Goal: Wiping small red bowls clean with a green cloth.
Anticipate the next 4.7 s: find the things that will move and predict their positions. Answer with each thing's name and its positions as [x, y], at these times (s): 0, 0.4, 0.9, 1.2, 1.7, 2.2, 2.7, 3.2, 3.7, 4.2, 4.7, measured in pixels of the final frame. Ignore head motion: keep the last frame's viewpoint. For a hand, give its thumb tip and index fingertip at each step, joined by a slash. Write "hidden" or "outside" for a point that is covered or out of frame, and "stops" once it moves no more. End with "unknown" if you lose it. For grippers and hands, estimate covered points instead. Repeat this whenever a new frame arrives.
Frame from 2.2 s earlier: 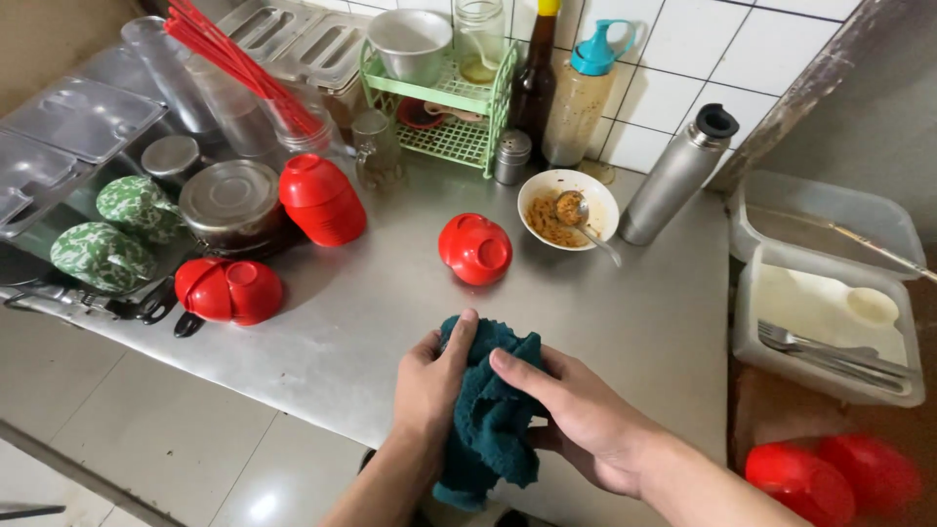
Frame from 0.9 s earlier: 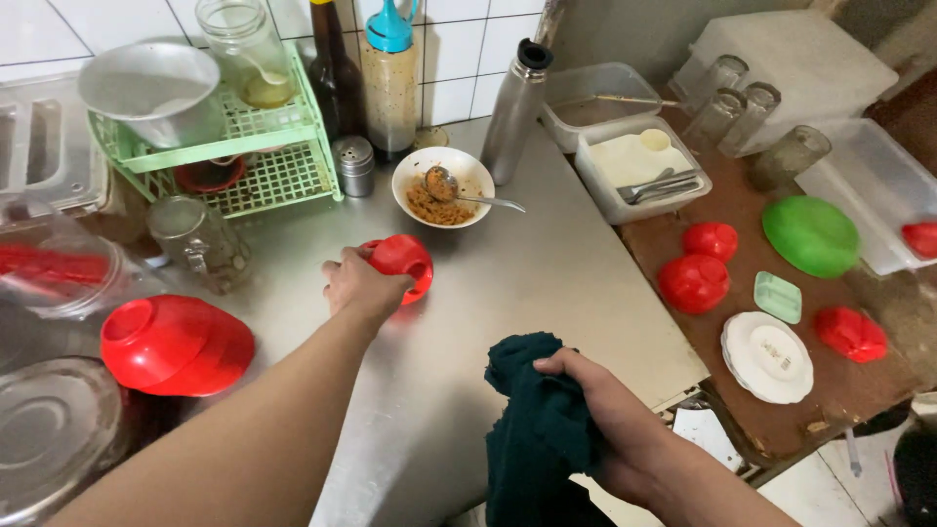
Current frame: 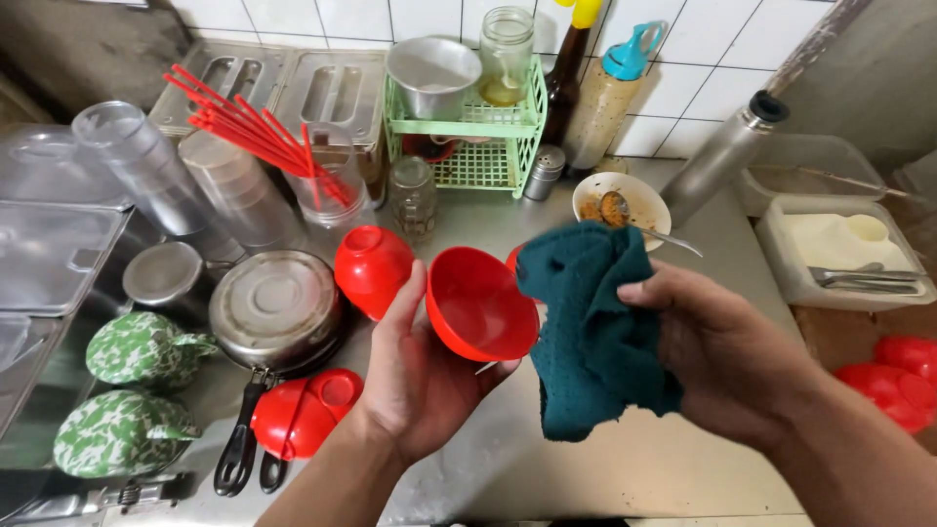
dark green cloth: [593, 325] [548, 372] [553, 361] [609, 391] [680, 414] [703, 441] [693, 407] [697, 414] [691, 378] [695, 397] [687, 376]
small red bowl: [479, 305] [492, 310] [523, 296] [575, 264] [607, 361] [653, 347] [647, 311] [658, 306] [662, 315] [666, 316] [661, 304]
left hand: [412, 261]/[499, 271] [443, 259]/[534, 270] [494, 242]/[525, 256] [594, 234]/[580, 224] [623, 323]/[581, 320] [668, 351]/[656, 334] [636, 306]/[651, 307] [645, 302]/[610, 321] [656, 314]/[647, 304] [684, 298]/[607, 285] [661, 277]/[631, 298]
right hand: [628, 290]/[576, 281] [509, 334]/[500, 291] [536, 344]/[511, 309] [611, 258]/[586, 266] [649, 406]/[611, 351] [687, 352]/[649, 343] [675, 309]/[652, 314] [691, 326]/[659, 334] [681, 313]/[655, 316] [683, 309]/[651, 314] [687, 292]/[656, 297]

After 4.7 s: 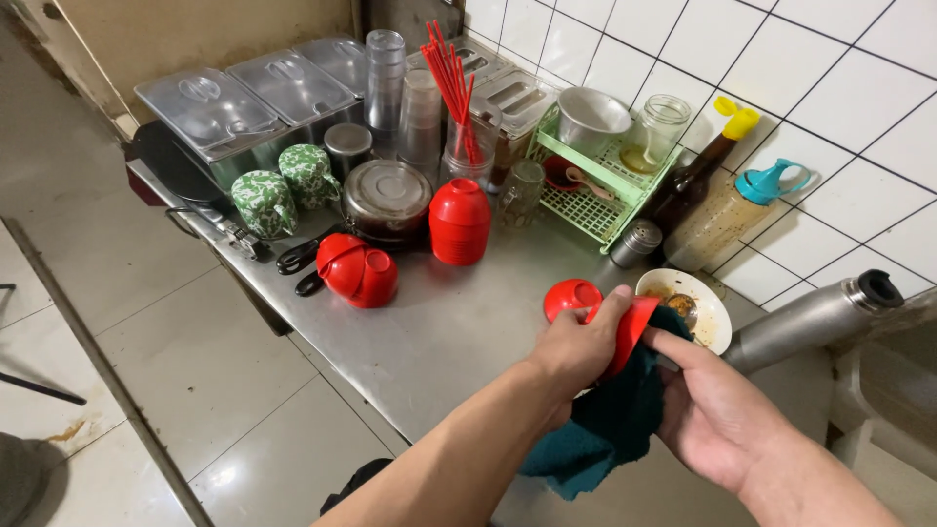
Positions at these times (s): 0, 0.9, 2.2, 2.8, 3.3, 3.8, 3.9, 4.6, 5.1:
dark green cloth: [612, 413] [573, 376] [570, 325] [511, 356] [493, 326] [525, 332] [518, 336] [511, 318] [542, 325]
small red bowl: [627, 334] [603, 279] [554, 269] [516, 262] [518, 226] [516, 237] [520, 240] [507, 243] [536, 246]
left hand: [626, 286]/[608, 321] [580, 235]/[592, 276] [560, 222]/[550, 246] [491, 214]/[507, 251] [521, 206]/[510, 224] [496, 181]/[539, 241] [517, 195]/[517, 216] [478, 181]/[540, 252] [507, 177]/[559, 247]
right hand: [654, 337]/[630, 336] [613, 293]/[601, 294] [556, 291]/[565, 260] [518, 300]/[502, 263] [532, 233]/[516, 244] [511, 276]/[530, 254] [539, 254]/[546, 275] [487, 278]/[506, 247] [508, 263]/[523, 253]

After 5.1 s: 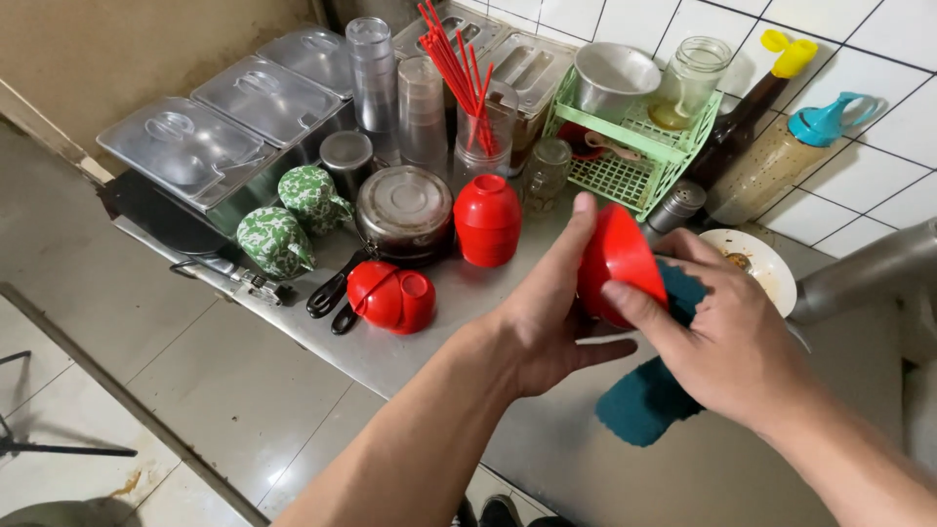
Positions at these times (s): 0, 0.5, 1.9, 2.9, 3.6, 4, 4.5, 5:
dark green cloth: [659, 369] [714, 400] [758, 430] [758, 381] [749, 417] [743, 433] [744, 424] [728, 399]
small red bowl: [618, 266] [673, 310] [703, 324] [714, 302] [693, 299] [700, 316] [691, 309] [681, 306]
left hand: [581, 199]/[638, 257] [662, 245]/[678, 275] [685, 269]/[708, 299] [680, 261]/[701, 259] [664, 244]/[705, 278] [674, 263]/[710, 287] [662, 265]/[689, 281] [661, 243]/[696, 275]
right hand: [609, 306]/[611, 281] [684, 296]/[671, 290] [704, 397]/[703, 336] [709, 332]/[704, 311] [695, 375]/[704, 309] [706, 365]/[700, 335] [691, 375]/[688, 331] [688, 318]/[699, 327]

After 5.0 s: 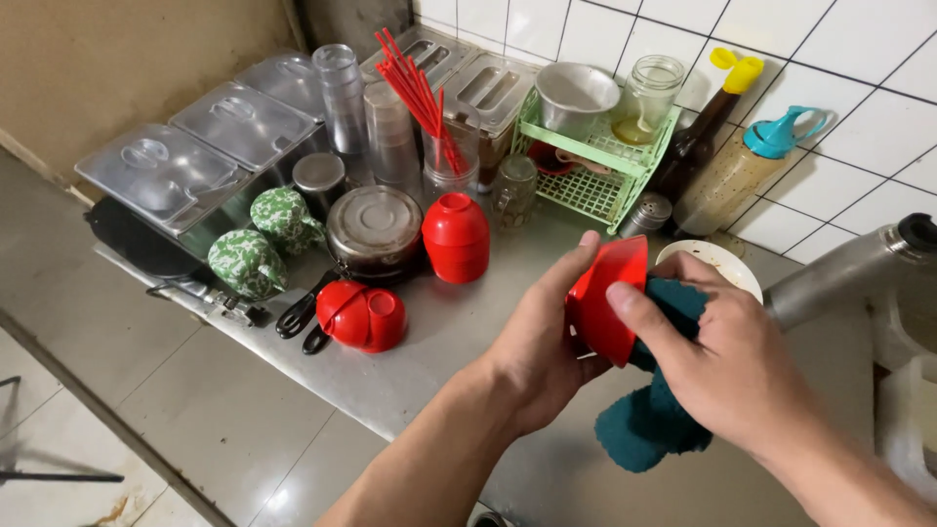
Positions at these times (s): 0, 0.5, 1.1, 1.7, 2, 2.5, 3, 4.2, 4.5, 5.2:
dark green cloth: [656, 388] [628, 385] [618, 396] [632, 397] [621, 388] [633, 373] [617, 361] [613, 384] [642, 414] [706, 431]
small red bowl: [609, 299] [617, 283] [614, 289] [625, 310] [615, 307] [629, 296] [617, 287] [600, 301] [613, 331] [662, 368]
left hand: [582, 237]/[628, 268] [590, 224]/[598, 222] [608, 233]/[636, 272] [629, 260]/[641, 282] [610, 229]/[641, 302] [643, 229]/[649, 249] [630, 231]/[645, 263] [597, 249]/[617, 263] [600, 266]/[625, 281] [653, 307]/[719, 352]
right hand: [615, 311]/[632, 319] [622, 268]/[610, 263] [589, 331]/[602, 315] [620, 309]/[621, 307] [592, 313]/[606, 299] [637, 285]/[641, 283] [632, 272]/[633, 262] [604, 292]/[606, 286] [606, 346]/[616, 332] [645, 438]/[694, 359]

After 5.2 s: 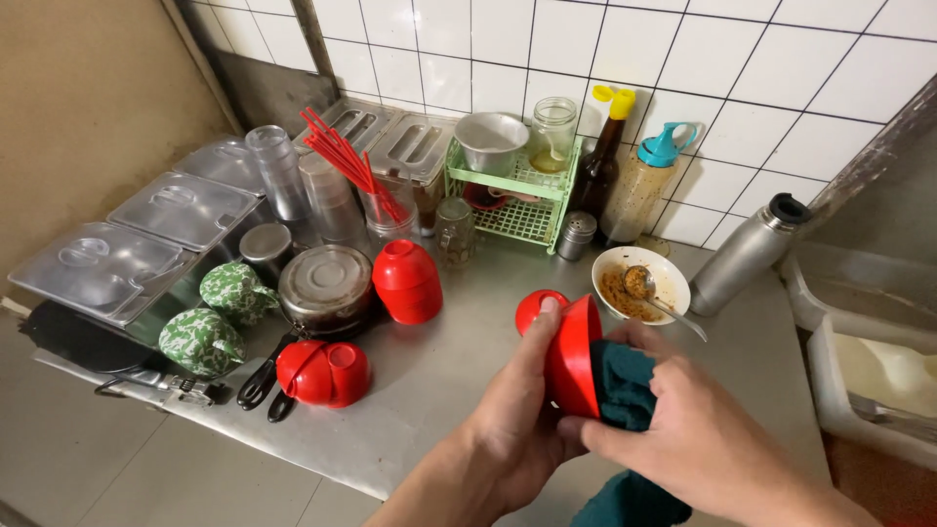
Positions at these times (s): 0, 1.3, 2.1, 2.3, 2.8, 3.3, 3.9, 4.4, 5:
dark green cloth: [627, 410] [706, 439] [679, 432] [669, 441] [680, 437] [685, 448] [677, 425] [668, 411] [622, 389]
small red bowl: [572, 359] [630, 372] [608, 370] [602, 369] [609, 360] [626, 367] [609, 363] [595, 369] [567, 338]
left hand: [548, 304]/[621, 335] [599, 326]/[654, 347] [581, 331]/[566, 318] [572, 329]/[619, 345] [599, 335]/[571, 317] [614, 335]/[584, 313] [556, 320]/[626, 331] [543, 321]/[619, 340] [542, 284]/[561, 296]
right hand: [574, 428]/[608, 348] [640, 430]/[637, 396] [618, 377]/[617, 344] [611, 432]/[602, 354] [616, 403]/[606, 365] [635, 376]/[625, 354] [625, 442]/[614, 373] [622, 428]/[615, 365] [607, 332]/[572, 353]

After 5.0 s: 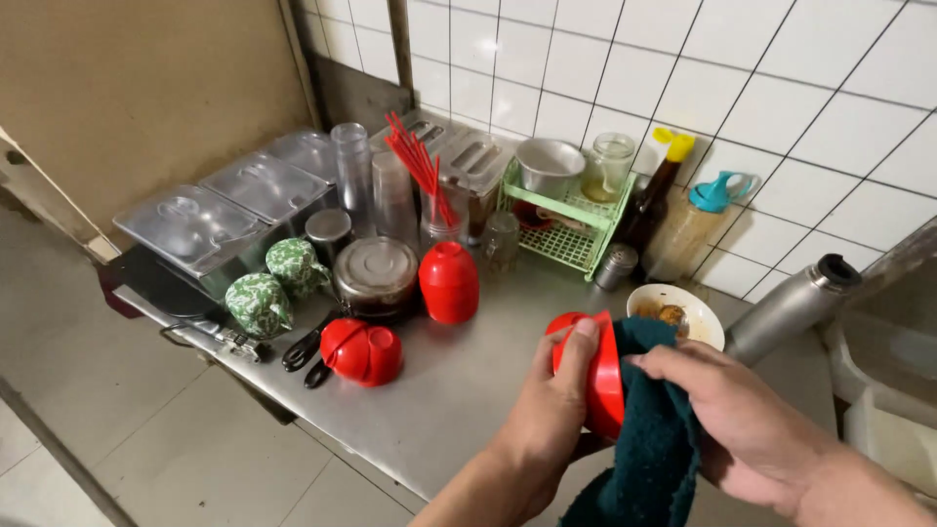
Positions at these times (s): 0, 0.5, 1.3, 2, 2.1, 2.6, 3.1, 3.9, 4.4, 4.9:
dark green cloth: [647, 432] [607, 433] [568, 430] [562, 391] [538, 430] [539, 419] [551, 444] [546, 424] [589, 446] [635, 455]
small red bowl: [599, 375] [570, 356] [570, 335] [536, 324] [536, 331] [522, 361] [531, 376] [526, 369] [547, 373] [587, 381]
left hand: [584, 317]/[597, 335] [543, 299]/[596, 346] [554, 281]/[572, 296] [509, 281]/[541, 297] [519, 284]/[540, 298] [522, 319]/[525, 329] [513, 324]/[525, 344] [487, 318]/[547, 356] [520, 313]/[547, 340] [572, 323]/[628, 376]
right hand: [640, 374]/[602, 389] [591, 398]/[573, 367] [580, 337]/[577, 301] [549, 326]/[548, 302] [543, 331]/[548, 308] [556, 333]/[532, 339] [530, 384]/[534, 393] [510, 368]/[519, 373] [526, 406]/[548, 400] [599, 411]/[608, 405]

